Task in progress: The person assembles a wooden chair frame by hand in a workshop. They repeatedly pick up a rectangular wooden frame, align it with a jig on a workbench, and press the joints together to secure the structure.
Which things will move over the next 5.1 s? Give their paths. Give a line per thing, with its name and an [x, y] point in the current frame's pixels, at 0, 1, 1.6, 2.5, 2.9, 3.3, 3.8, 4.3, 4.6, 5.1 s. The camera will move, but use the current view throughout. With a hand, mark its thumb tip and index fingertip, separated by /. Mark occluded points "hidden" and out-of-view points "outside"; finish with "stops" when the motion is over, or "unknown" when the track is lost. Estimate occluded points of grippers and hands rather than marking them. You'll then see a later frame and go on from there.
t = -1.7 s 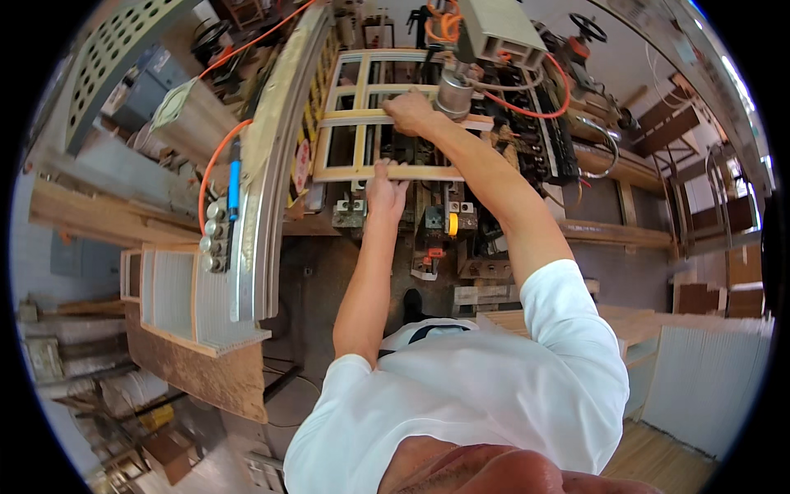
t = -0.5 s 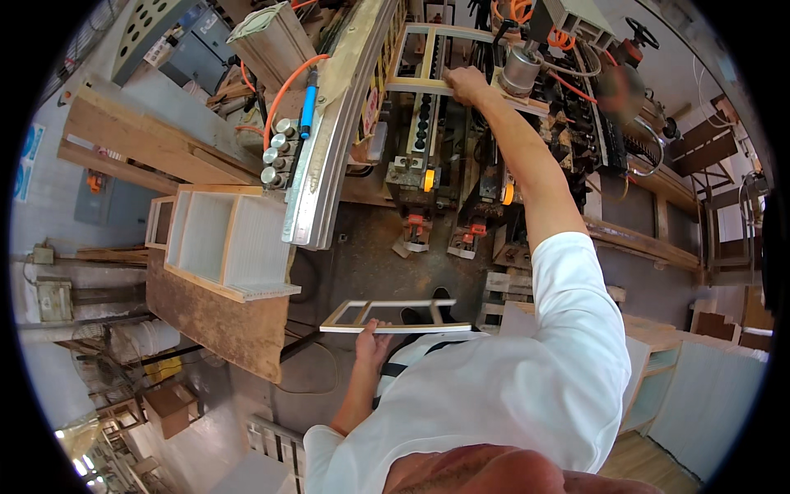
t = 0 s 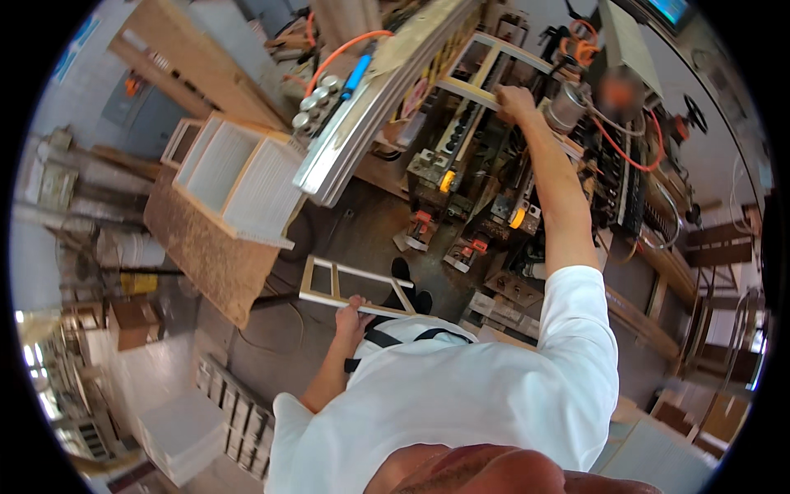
rectangular wooden frame: [358, 287] [232, 237] [235, 167] [227, 158] [232, 170] [216, 165] stops
rectangular wooden frame: [500, 77] [494, 76] [516, 94] stops
rectangular wooden frame: hidden hidden hidden hidden outside outside outside [517, 393] [487, 228] [483, 152]
left hand: [358, 298]/[361, 298] [198, 291]/[198, 277] [202, 196]/[208, 213] [244, 189]/[234, 189] [251, 181]/[244, 164] [428, 378]/[435, 370] [454, 422]/[464, 414] [488, 359]/[506, 368] [443, 223]/[461, 222] [436, 157]/[450, 156]
right hand: [505, 109]/[501, 99] [482, 92]/[492, 75] [432, 297]/[440, 290] [413, 352]/[420, 348] [437, 378]/[449, 373] outside outside [501, 418]/[510, 402] [480, 297]/[497, 281] [486, 208]/[495, 192]

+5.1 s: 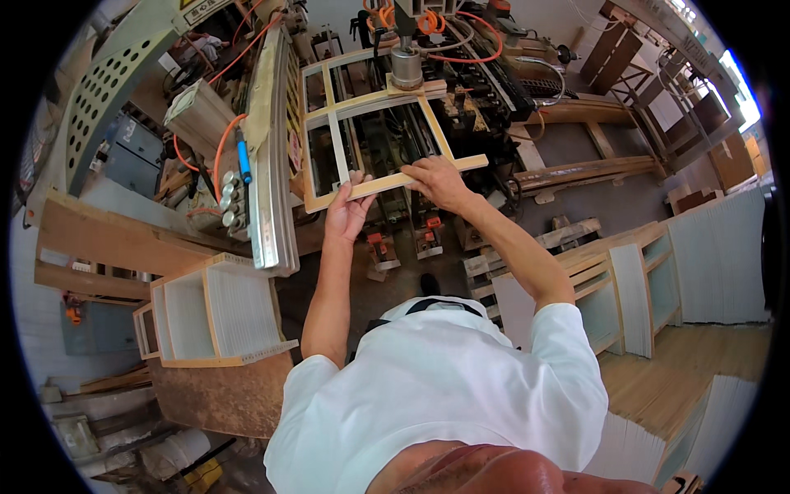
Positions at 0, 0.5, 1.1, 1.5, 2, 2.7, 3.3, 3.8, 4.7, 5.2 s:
rectangular wooden frame: [355, 82] [355, 82] [346, 86] [356, 109] [388, 192] [389, 334] [368, 298] [345, 300] [184, 332] [186, 332]
rectangular wooden frame: [374, 148] [361, 83] [346, 79] [352, 77] [351, 83] [350, 84] [345, 85] [343, 83] [357, 83] [357, 83]
left hand: [345, 182]/[354, 173] [342, 146]/[355, 144] [334, 114]/[357, 113] [350, 143]/[366, 139] [391, 254]/[402, 246] [378, 341]/[381, 339] [381, 314]/[382, 311] [386, 327]/[380, 323] [172, 362]/[185, 360] [222, 330]/[214, 335]
right hand: [410, 187]/[406, 170] [381, 117]/[380, 113] [368, 109]/[362, 103] [372, 106]/[365, 102] [371, 108]/[366, 108] [367, 107]/[352, 102] [367, 107]/[360, 106] [367, 107]/[360, 104] [409, 273]/[406, 260] [463, 301]/[462, 290]

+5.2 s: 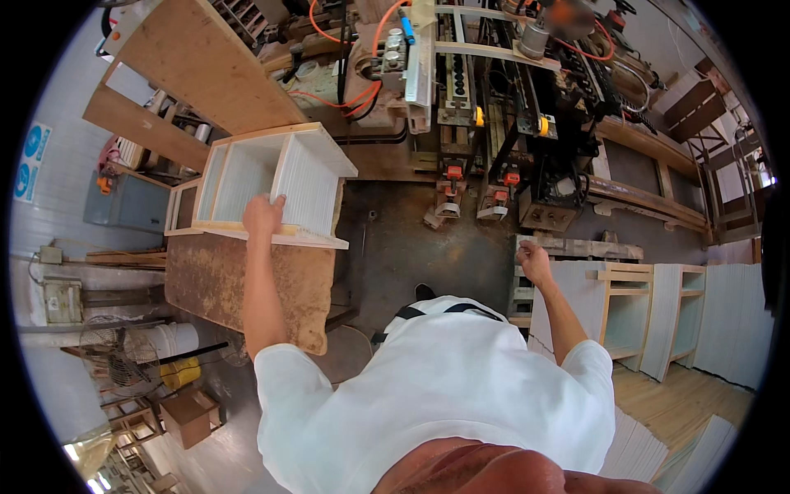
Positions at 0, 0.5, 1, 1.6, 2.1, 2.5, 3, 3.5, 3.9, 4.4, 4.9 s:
rectangular wooden frame: hidden [674, 478] [674, 478] [691, 406] [588, 184] [515, 95] [510, 85] [511, 79] [506, 71] [491, 21] [483, 20]
left hand: [284, 196]/[270, 202] [269, 186]/[258, 191] [507, 224]/[504, 211] [603, 345]/[607, 327] [527, 182]/[541, 180] [453, 112]/[463, 110] [437, 111]/[446, 111] [439, 112]/[446, 111] [445, 103]/[451, 102] [463, 70]/[473, 77] [461, 49]/[476, 59]
right hand: [523, 254]/[524, 245] [575, 300]/[580, 289] [659, 452]/[671, 462] [660, 428]/[680, 416] [571, 238]/[576, 217] [531, 152]/[534, 137] [518, 146]/[516, 131] [521, 142]/[517, 125] [525, 129]/[522, 114] [502, 61]/[499, 57] [492, 55]/[487, 49]

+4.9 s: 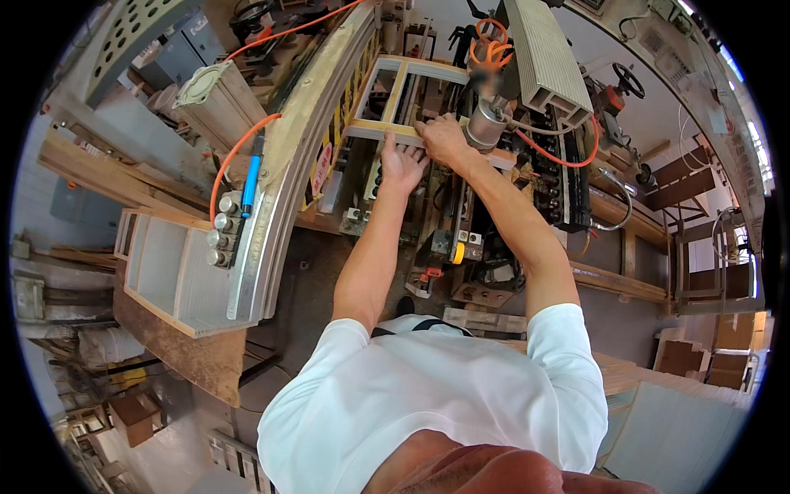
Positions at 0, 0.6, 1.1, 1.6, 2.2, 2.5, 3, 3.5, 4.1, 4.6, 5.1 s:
rectangular wooden frame: [417, 107] [413, 113] [414, 111] [413, 108] [410, 138] [412, 166] [389, 287] [344, 354] [333, 331] [322, 328] [251, 333]
left hand: [389, 132]/[414, 138] [412, 144]/[423, 142] [410, 140]/[418, 135] [418, 146]/[427, 141] [424, 174]/[428, 171] [416, 211]/[418, 205] [376, 350]/[377, 339] [331, 363]/[332, 361] [344, 349]/[342, 343] [350, 362]/[343, 351] [276, 401]/[262, 384]

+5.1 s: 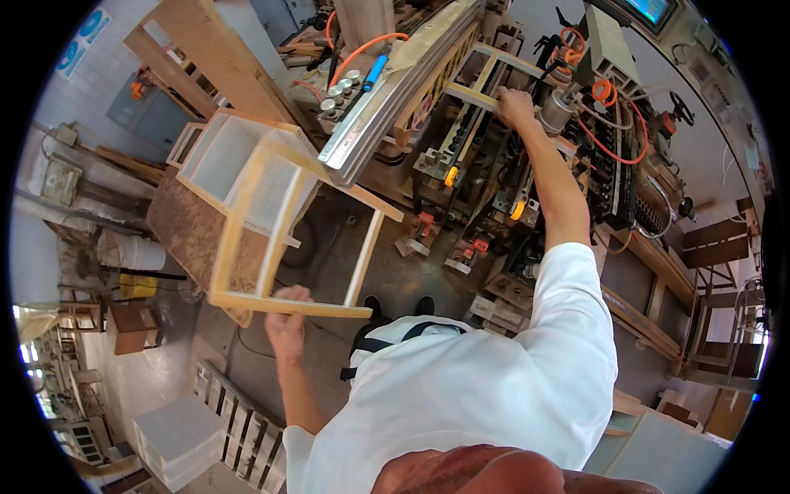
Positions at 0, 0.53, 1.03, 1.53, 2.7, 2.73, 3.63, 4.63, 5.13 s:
rectangular wooden frame: [302, 232] [215, 174] [223, 162] stops
rectangular wooden frame: hidden hidden hidden hidden outside outside [478, 168] [507, 80] [507, 77]
left hand: [302, 308]/[292, 290] [188, 208]/[193, 198] [240, 188]/[231, 187] [243, 172]/[226, 161] [456, 453]/[473, 441] [457, 460]/[478, 447] [433, 175]/[449, 171] [463, 108]/[474, 115] [473, 99]/[495, 112]
right hand: [498, 107]/[502, 94] [455, 219]/[460, 210] [446, 323]/[453, 317] [442, 379]/[451, 373] outside outside [474, 228]/[483, 213] [509, 114]/[510, 112] [506, 115]/[505, 109]

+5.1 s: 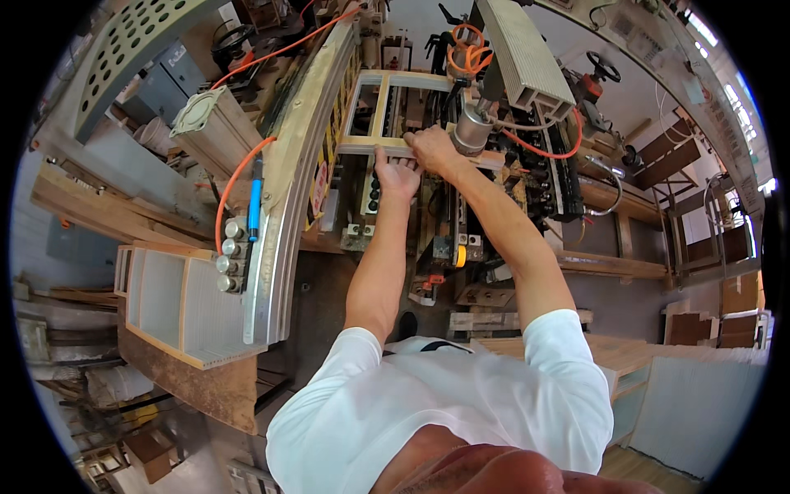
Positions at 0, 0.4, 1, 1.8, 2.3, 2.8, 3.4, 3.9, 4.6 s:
rectangular wooden frame: [405, 119] [405, 172] [386, 297] [344, 363] [336, 342] [267, 373] [151, 321] [149, 329] [181, 353]
rectangular wooden frame: [407, 109] [406, 109] [404, 112] [400, 115] [400, 113] [401, 109] [423, 118] stops
left hand: [378, 145]/[405, 146] [388, 198]/[403, 195] [373, 350]/[385, 343] [344, 368]/[345, 365] [358, 369]/[354, 361] [296, 429]/[285, 413] [137, 343]/[148, 334] [176, 326]/[168, 322] [311, 326]/[299, 302]
right hand: [418, 150]/[415, 143] [419, 151]/[415, 146] [416, 149]/[409, 142] [407, 146]/[398, 140] [409, 142]/[399, 133] [412, 143]/[407, 125] [381, 286]/[383, 271] [437, 366]/[444, 357] outside

